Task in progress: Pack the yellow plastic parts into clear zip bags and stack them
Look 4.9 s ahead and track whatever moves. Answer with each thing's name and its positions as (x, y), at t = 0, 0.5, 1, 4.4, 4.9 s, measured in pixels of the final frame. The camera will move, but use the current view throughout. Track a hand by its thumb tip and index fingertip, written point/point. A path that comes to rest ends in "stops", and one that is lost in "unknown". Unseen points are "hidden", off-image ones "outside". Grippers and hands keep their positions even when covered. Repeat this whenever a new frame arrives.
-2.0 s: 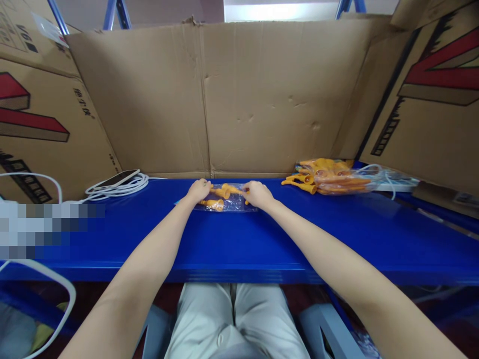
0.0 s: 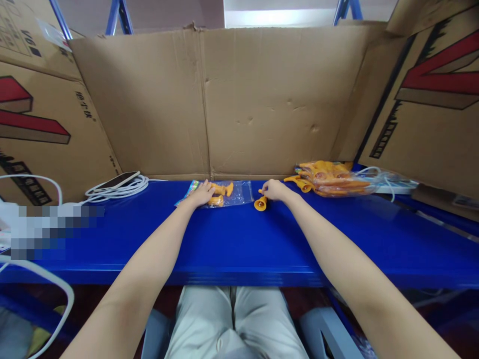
yellow plastic part: (262, 200) (265, 184) (239, 193) hidden hidden
yellow plastic part: (302, 184) (302, 184) (302, 184) (248, 191) (238, 191)
right hand: (264, 194)/(262, 195) (275, 186)/(271, 184) (248, 196)/(247, 195) (257, 193)/(251, 192) (243, 197)/(240, 193)

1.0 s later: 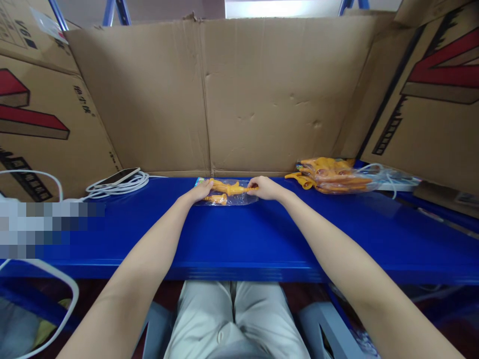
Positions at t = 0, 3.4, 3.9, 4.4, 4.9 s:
yellow plastic part: (302, 181) (249, 188) (239, 187) hidden hidden
right hand: (249, 193)/(248, 192) (258, 190)/(252, 188) (244, 193)/(241, 190) stops

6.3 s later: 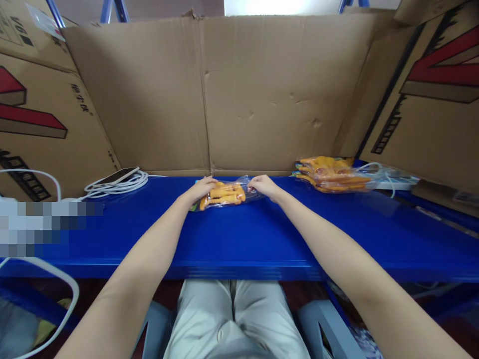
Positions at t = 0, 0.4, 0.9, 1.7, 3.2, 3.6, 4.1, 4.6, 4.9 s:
clear zip bag with colorful header: (226, 193) (237, 202) (248, 207) (240, 211) (232, 214) (242, 192) (323, 143) (336, 156) (334, 160)
left hand: (215, 185)/(220, 183) (225, 182)/(223, 186) (226, 188)/(226, 196) (218, 190)/(219, 185) (218, 181)/(226, 186) (215, 173)/(223, 174) (211, 178)/(217, 178) stops
right hand: (249, 186)/(249, 191) (261, 182)/(261, 183) (257, 187)/(258, 188) (256, 190)/(252, 186) (247, 193)/(243, 193) (256, 177)/(251, 176) (328, 142)/(329, 145) (323, 160)/(352, 150) (316, 161)/(329, 153)

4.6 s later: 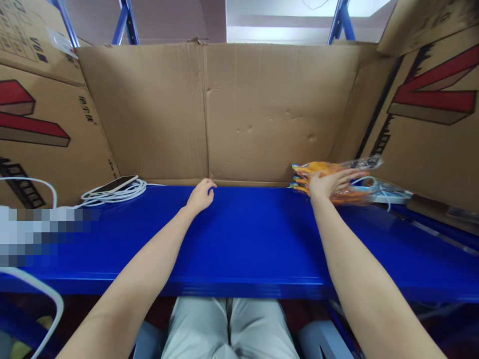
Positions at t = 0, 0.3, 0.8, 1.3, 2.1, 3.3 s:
left hand: (211, 190)/(217, 189) (212, 190)/(218, 189) (216, 203)/(221, 201) (214, 203)/(214, 197) (124, 197)/(105, 192) (219, 206)/(217, 199)
right hand: (319, 173)/(347, 164) (313, 174)/(325, 166) (269, 198)/(268, 195) (270, 197)/(271, 200) (271, 203)/(269, 198) (270, 203)/(268, 198)

